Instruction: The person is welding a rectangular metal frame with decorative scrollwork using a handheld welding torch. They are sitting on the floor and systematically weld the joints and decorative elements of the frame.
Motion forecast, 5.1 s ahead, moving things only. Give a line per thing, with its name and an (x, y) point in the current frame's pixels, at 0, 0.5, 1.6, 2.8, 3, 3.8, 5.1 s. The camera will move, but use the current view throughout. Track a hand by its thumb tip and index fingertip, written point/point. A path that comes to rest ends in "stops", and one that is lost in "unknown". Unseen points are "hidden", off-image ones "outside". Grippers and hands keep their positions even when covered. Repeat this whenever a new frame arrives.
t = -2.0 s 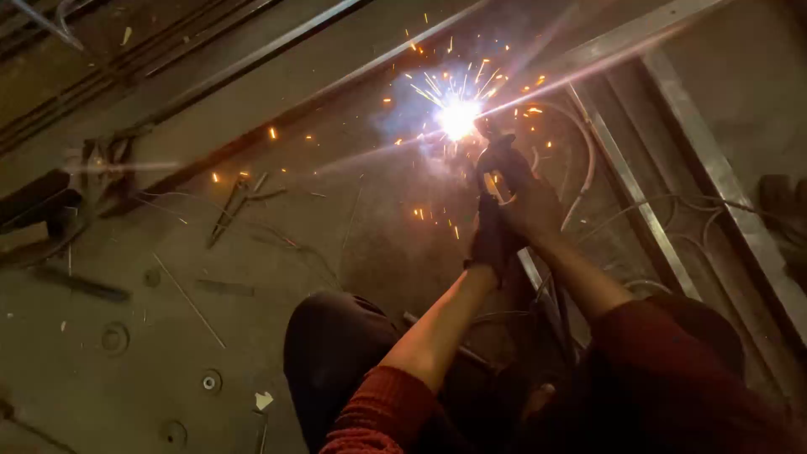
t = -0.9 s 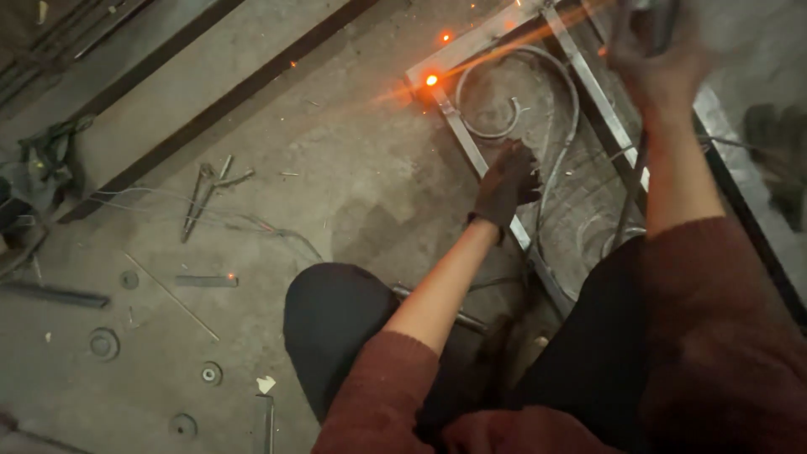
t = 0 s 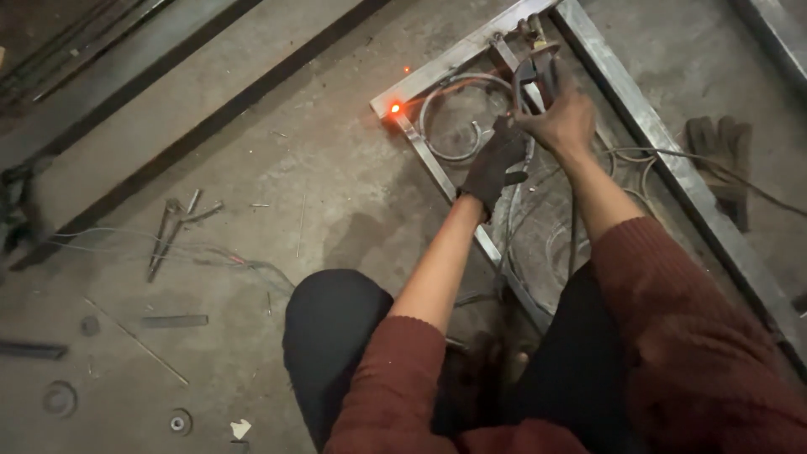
black welding torch (electrode holder): (536, 78) (540, 66) (536, 74) (535, 67) (537, 67) (535, 57) (534, 74)
left hand: (516, 143)/(508, 122) (519, 152)/(522, 127) (517, 133)/(526, 117) (505, 113)/(521, 102) (518, 131)/(512, 102) (501, 113)/(511, 102) (509, 115)/(518, 105)
right hand: (514, 118)/(558, 61) (513, 113)/(561, 54) (512, 111)/(554, 54) (507, 105)/(552, 53) (507, 106)/(543, 48) (504, 100)/(558, 45) (509, 109)/(549, 60)

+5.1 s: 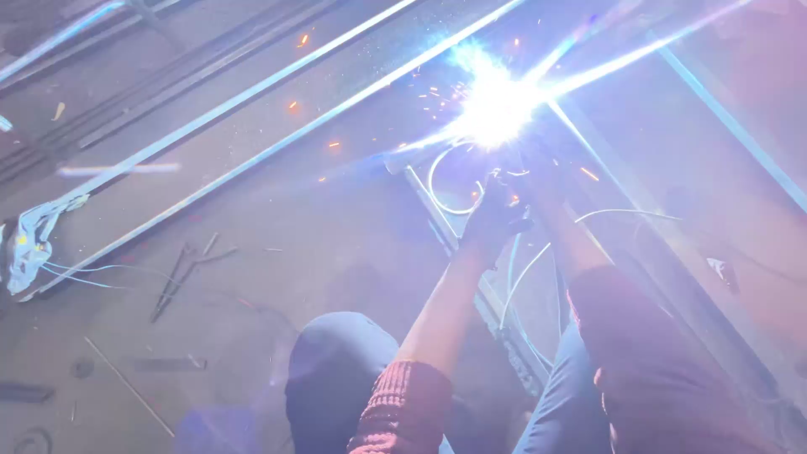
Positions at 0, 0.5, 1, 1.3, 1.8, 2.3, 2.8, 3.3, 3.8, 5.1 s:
black welding torch (electrode holder): (520, 149) (518, 142) (512, 144) (508, 148) (509, 154) (514, 148) (620, 137) (562, 141) (515, 145) (505, 153)
left hand: (500, 185)/(508, 176) (491, 182)/(512, 179) (508, 195)/(504, 174) (501, 196)/(501, 175) (496, 192)/(510, 181) (516, 208)/(510, 174) (498, 214)/(504, 215) (500, 233)/(503, 239) (506, 231)/(508, 228) (503, 239)/(509, 232)
right hand: (499, 179)/(532, 136) (495, 173)/(534, 133) (489, 176)/(529, 135) (495, 177)/(519, 146) (497, 173)/(529, 142) (502, 162)/(543, 133) (600, 124)/(623, 120) (640, 110)/(679, 115) (483, 156)/(538, 148) (474, 163)/(523, 154)

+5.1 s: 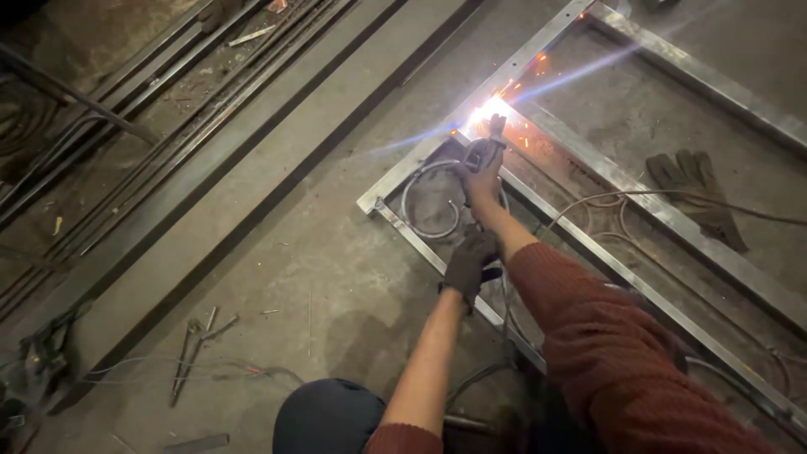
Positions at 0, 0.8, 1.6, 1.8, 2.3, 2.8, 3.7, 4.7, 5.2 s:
black welding torch (electrode holder): (484, 150) (484, 153) (488, 155) (488, 158) (537, 150) (552, 257) (555, 179) (672, 208) (679, 234)
left hand: (491, 243)/(497, 234) (491, 244)/(497, 237) (493, 244)/(497, 239) (492, 244)/(497, 237) (487, 240)/(497, 249) (513, 267)/(526, 274) (522, 282)/(528, 283) (629, 307)/(621, 297) (694, 389)/(698, 381)
right hand: (454, 167)/(504, 146) (453, 169)/(502, 149) (457, 169)/(498, 149) (459, 170)/(492, 148) (531, 148)/(551, 148) (532, 273)/(569, 256) (500, 218)/(586, 171) (651, 218)/(667, 195) unknown

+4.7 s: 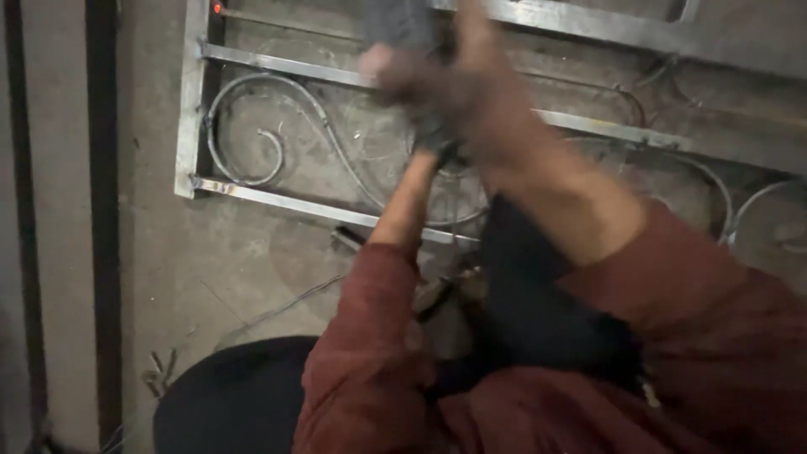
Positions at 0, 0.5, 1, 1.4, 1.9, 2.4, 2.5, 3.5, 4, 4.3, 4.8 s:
black welding torch (electrode holder): (403, 28) (452, 32) (478, 34) (492, 35) (449, 44) (446, 44) (444, 42) (437, 37) stops
left hand: (474, 106)/(464, 99) (561, 141)/(561, 128) (512, 82)/(508, 68) (470, 62)/(493, 47) (460, 77)/(474, 68) (458, 76)/(468, 68) (457, 78)/(468, 71) (455, 72)/(464, 67) (447, 71)/(456, 58) (446, 70)/(456, 65) (464, 85)/(468, 75)

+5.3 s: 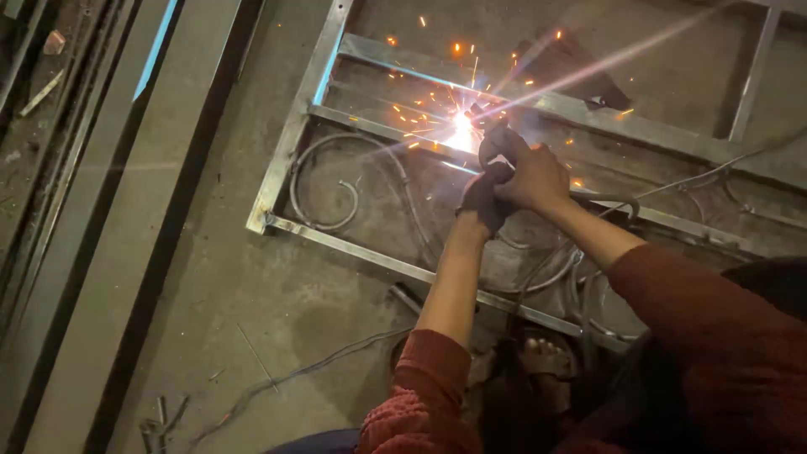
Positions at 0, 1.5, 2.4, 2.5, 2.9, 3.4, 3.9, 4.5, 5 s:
black welding torch (electrode holder): (499, 146) (553, 125) (533, 138) (533, 137) (534, 140) (530, 143) (528, 141) (523, 133) (526, 134)
left hand: (509, 172)/(513, 169) (557, 168)/(565, 167) (565, 203)/(564, 197) (563, 208)/(562, 200) (551, 206)/(553, 198) (553, 216)/(555, 199) (547, 201)/(552, 194) (545, 203)/(548, 194) (552, 202)/(554, 190)
right hand: (497, 179)/(505, 132) (563, 158)/(562, 110) (534, 163)/(535, 139) (536, 166)/(535, 138) (537, 171)/(533, 145) (538, 175)/(532, 146) (549, 170)/(524, 134) (528, 148)/(521, 124) (531, 154)/(523, 129)

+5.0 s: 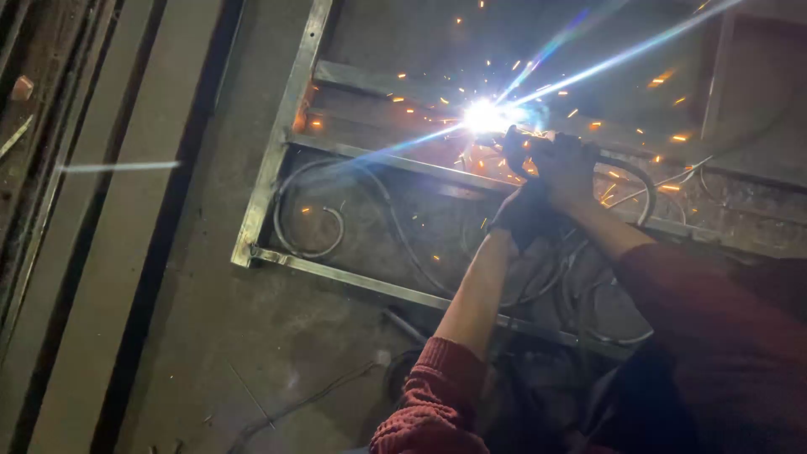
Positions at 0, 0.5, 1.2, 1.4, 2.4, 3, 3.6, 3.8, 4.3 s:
black welding torch (electrode holder): (528, 151) (530, 152) (618, 149) (621, 162) (590, 176) (583, 176) (578, 178) (577, 176) (571, 176)
left hand: (553, 217)/(555, 206) (559, 211)/(557, 202) (603, 189)/(612, 187) (608, 186)/(622, 191) (591, 190)/(606, 191) (581, 195)/(594, 197) (576, 194)/(590, 195) (574, 195)/(589, 197) (570, 192)/(584, 194)
right hand: (533, 170)/(526, 146) (536, 175)/(532, 155) (595, 171)/(633, 131) (601, 186)/(636, 147) (589, 209)/(600, 164) (581, 200)/(591, 168) (576, 200)/(588, 163) (573, 196)/(583, 166) (567, 195)/(577, 164)

